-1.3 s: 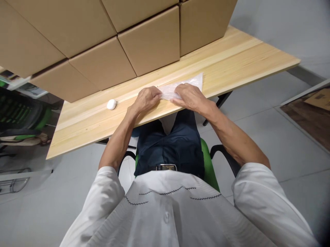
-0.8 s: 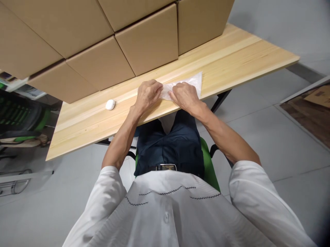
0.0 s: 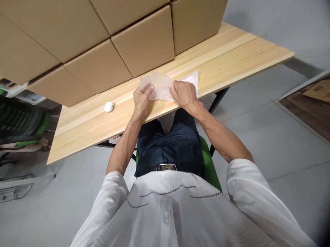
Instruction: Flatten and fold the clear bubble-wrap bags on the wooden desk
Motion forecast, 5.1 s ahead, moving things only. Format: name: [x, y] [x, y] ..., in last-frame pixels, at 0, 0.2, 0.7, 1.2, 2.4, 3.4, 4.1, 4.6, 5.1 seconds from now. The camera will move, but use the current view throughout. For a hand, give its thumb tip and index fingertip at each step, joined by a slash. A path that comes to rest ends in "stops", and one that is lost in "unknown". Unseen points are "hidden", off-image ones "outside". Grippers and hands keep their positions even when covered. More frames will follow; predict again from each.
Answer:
clear bubble-wrap bag: [169, 87] [171, 87] [176, 86] [176, 86] [177, 88] [177, 88] [176, 89] [176, 89] [177, 87]
left hand: [155, 85]/[152, 83] [154, 81]/[153, 85] [166, 85]/[164, 85] [172, 95]/[169, 94] [170, 98]/[171, 92] [176, 96]/[173, 92] [180, 105]/[177, 98] [182, 109]/[177, 99] unknown
right hand: [170, 86]/[172, 89] [164, 83]/[170, 85] [169, 78]/[171, 86] [171, 78]/[172, 85] [175, 78]/[174, 88] [172, 81]/[173, 89] [169, 82]/[173, 91] [168, 89]/[171, 94] [166, 98]/[164, 92]

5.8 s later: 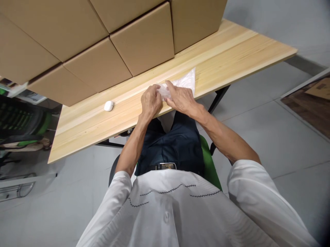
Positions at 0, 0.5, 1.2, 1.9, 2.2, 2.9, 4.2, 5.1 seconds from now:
clear bubble-wrap bag: [177, 86] [175, 87] [174, 89] [171, 91] [171, 90] [170, 94] stops
left hand: [159, 90]/[162, 89] [155, 99]/[157, 99] [171, 98]/[166, 88] [163, 103]/[158, 92] [161, 91]/[159, 79] [171, 90]/[168, 82] [165, 96]/[159, 88] [162, 98]/[158, 89]
right hand: [168, 98]/[164, 86] [163, 102]/[162, 94] [162, 105]/[157, 93] [163, 105]/[158, 94] [160, 107]/[156, 98] [169, 84]/[164, 73] [166, 103]/[168, 84] [181, 108]/[177, 87]

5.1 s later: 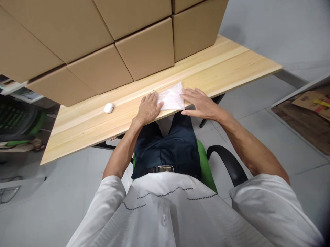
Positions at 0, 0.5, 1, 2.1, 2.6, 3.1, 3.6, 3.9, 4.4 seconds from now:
left hand: [162, 102]/[158, 93] [163, 102]/[160, 91] [166, 104]/[168, 95] [168, 104]/[168, 96] [167, 104]/[167, 96] [167, 103]/[167, 95] [166, 105]/[169, 97] stops
right hand: [180, 113]/[176, 93] [181, 107]/[174, 104] [177, 107]/[172, 95] [176, 103]/[172, 92] [179, 103]/[172, 95] [180, 104]/[172, 98] [172, 104]/[170, 94] [165, 103]/[167, 92] [164, 94]/[165, 87]

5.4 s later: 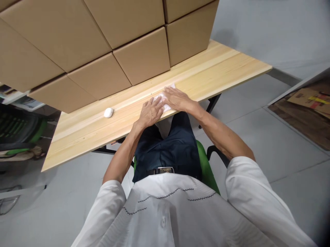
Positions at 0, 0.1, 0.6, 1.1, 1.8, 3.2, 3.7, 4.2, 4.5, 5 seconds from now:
clear bubble-wrap bag: [164, 100] [164, 100] [166, 99] [164, 99] [163, 99] [161, 102] [161, 100] [162, 106] [160, 103] [155, 95]
left hand: [163, 108]/[165, 101] [163, 108]/[165, 101] [163, 108]/[164, 100] [164, 107]/[164, 99] [163, 106]/[164, 100] [118, 88]/[129, 104] [157, 103]/[153, 93] [162, 121]/[160, 111] [152, 108]/[149, 113] [149, 91]/[145, 95]
right hand: [161, 97]/[162, 91] [164, 100]/[163, 92] [172, 96]/[171, 85] [168, 105]/[168, 95] [166, 102]/[164, 93] [166, 103]/[165, 95] [166, 103]/[164, 95] [166, 105]/[161, 101] [171, 93]/[162, 94] [163, 77]/[166, 84]

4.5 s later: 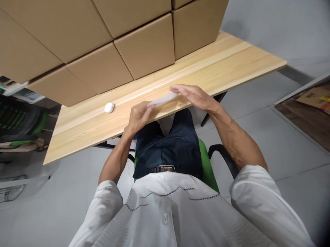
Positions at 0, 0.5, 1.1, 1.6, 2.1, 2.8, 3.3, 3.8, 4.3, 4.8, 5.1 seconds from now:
clear bubble-wrap bag: [163, 99] [158, 90] [158, 98] [162, 97] stops
left hand: [155, 105]/[151, 110] [152, 86]/[148, 91] [153, 95]/[148, 97] [162, 102]/[160, 93] [160, 104]/[156, 93] [163, 104]/[154, 93] [162, 104]/[154, 94] [162, 105]/[153, 95] [162, 105]/[153, 95] [154, 97]/[148, 89] [124, 87]/[133, 95]
right hand: [175, 89]/[166, 90] [167, 71]/[170, 79] [163, 91]/[160, 82] [159, 100]/[157, 92] [161, 97]/[161, 90] [161, 94]/[160, 86] [161, 92]/[161, 85] [163, 91]/[164, 83] [167, 90]/[167, 82] [183, 76]/[181, 75] [198, 65]/[187, 70]

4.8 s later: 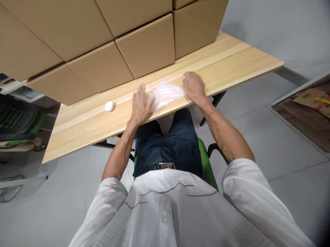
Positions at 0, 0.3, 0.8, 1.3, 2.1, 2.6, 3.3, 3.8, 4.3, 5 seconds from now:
left hand: [154, 96]/[147, 88] [124, 85]/[132, 94] [124, 84]/[133, 100] [126, 84]/[134, 101] [127, 84]/[134, 101] [135, 84]/[137, 100] [157, 100]/[148, 96] [161, 104]/[151, 93] [154, 97]/[147, 89] [139, 92]/[134, 89]
right hand: [182, 75]/[180, 74] [197, 64]/[187, 69] [199, 62]/[188, 75] [194, 64]/[190, 77] [188, 69]/[188, 80] unknown

